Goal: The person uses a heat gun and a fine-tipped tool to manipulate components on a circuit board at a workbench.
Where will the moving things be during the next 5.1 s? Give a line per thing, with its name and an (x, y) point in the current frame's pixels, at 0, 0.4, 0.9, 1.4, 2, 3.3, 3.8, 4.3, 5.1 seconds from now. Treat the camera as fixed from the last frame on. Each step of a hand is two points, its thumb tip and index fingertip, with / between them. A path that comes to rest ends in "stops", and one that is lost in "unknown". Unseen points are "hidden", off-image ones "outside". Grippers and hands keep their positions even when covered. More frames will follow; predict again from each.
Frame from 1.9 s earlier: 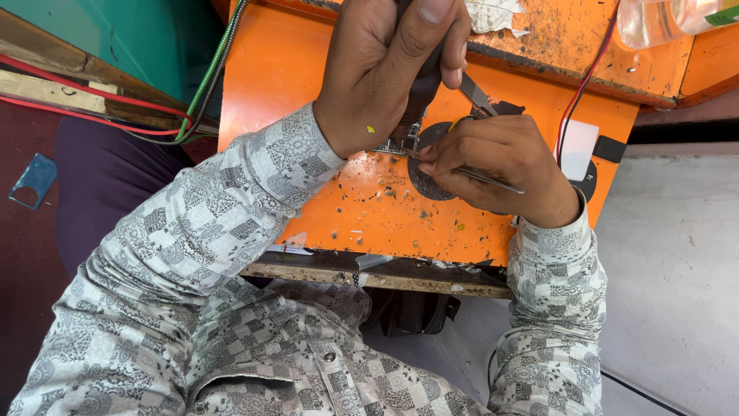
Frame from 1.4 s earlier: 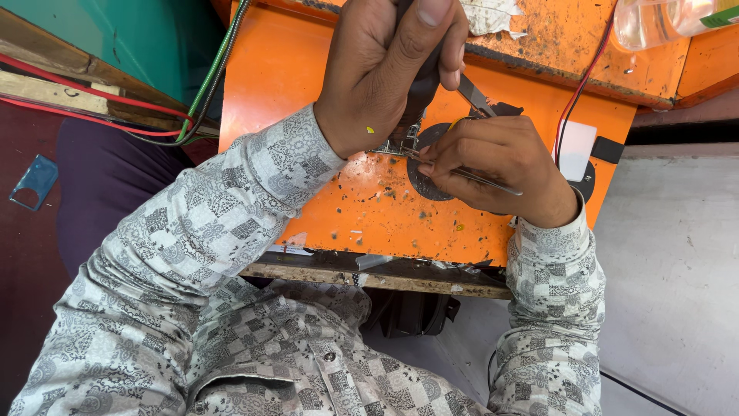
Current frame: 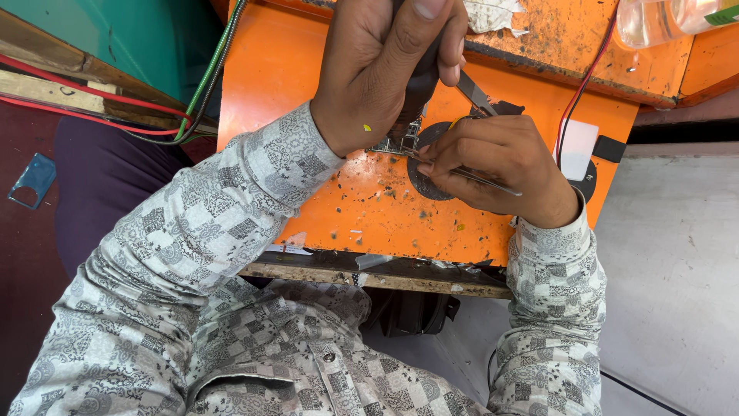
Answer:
left hand: (428, 7)/(448, 42) (426, 3)/(450, 39) (425, 2)/(446, 44) (423, 3)/(448, 41) (425, 4)/(445, 49) (423, 2)/(449, 39) (423, 4)/(452, 39) (422, 6)/(459, 30) (427, 9)/(449, 46)

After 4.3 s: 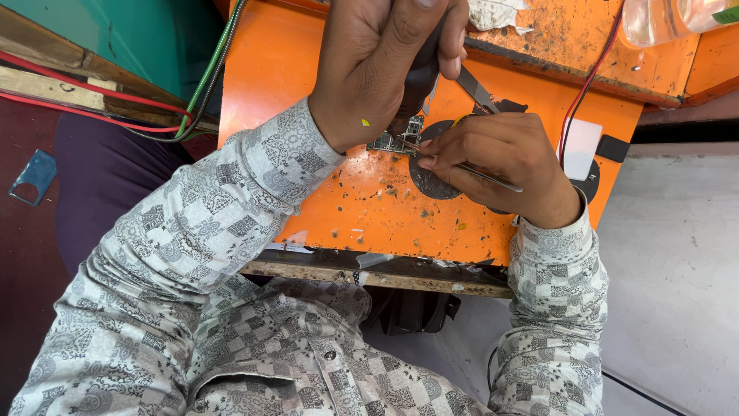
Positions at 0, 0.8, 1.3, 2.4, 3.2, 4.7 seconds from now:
left hand: (423, 5)/(461, 30) (428, 8)/(450, 45) (428, 7)/(452, 49) (429, 9)/(450, 49) (433, 11)/(452, 51) (434, 18)/(452, 49)

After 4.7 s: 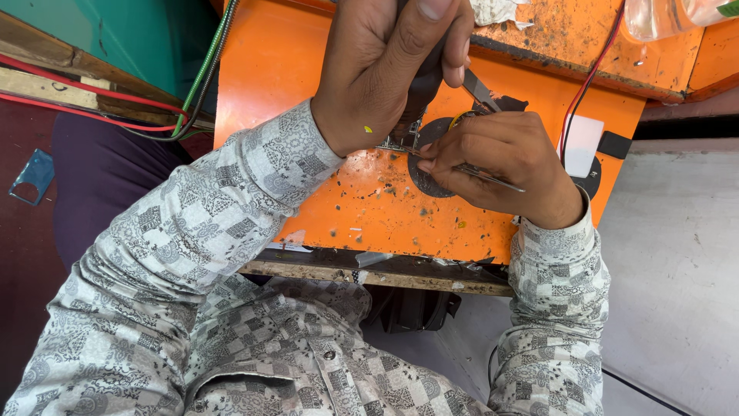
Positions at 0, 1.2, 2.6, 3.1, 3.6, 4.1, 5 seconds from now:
black heat gun: (426, 76) (427, 76) (433, 82) stops
fine-tipped metal tweezers: (468, 170) (467, 166) (513, 142) stops
left hand: (431, 10)/(451, 44) (430, 8)/(454, 36) (430, 24)/(448, 65) (431, 34)/(449, 64) (443, 35)/(455, 65) (443, 23)/(457, 62) (442, 34)/(454, 66)
right hand: (425, 171)/(443, 165) (425, 169)/(442, 163) (465, 111)/(489, 119) (464, 108)/(489, 116) (464, 106)/(486, 114) stops

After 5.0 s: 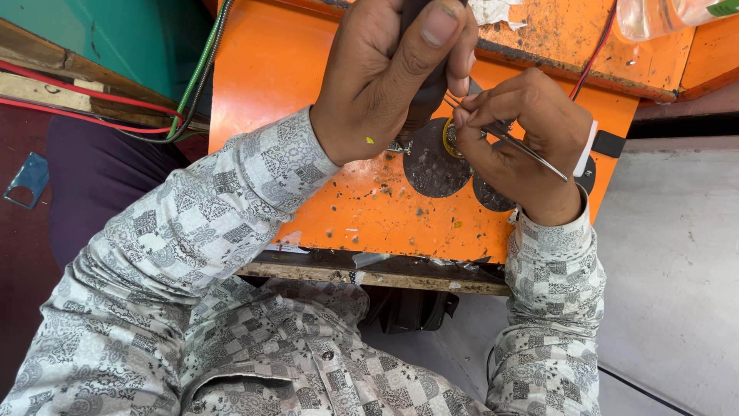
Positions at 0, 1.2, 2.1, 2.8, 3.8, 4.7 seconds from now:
black heat gun: (433, 80) (409, 58) (422, 71) (435, 56) (429, 52) (417, 53)
fine-tipped metal tweezers: (505, 135) (500, 136) (497, 135) (497, 135) (497, 136) (488, 147)
left hand: (436, 27)/(449, 62) outside/(431, 47) (411, 12)/(435, 50) (435, 50)/(477, 20) (439, 37)/(480, 28) (435, 26)/(454, 54)
right hand: (453, 104)/(478, 114) (458, 108)/(481, 119) (453, 107)/(476, 117) (452, 108)/(474, 115) (456, 112)/(477, 117) (444, 142)/(464, 138)

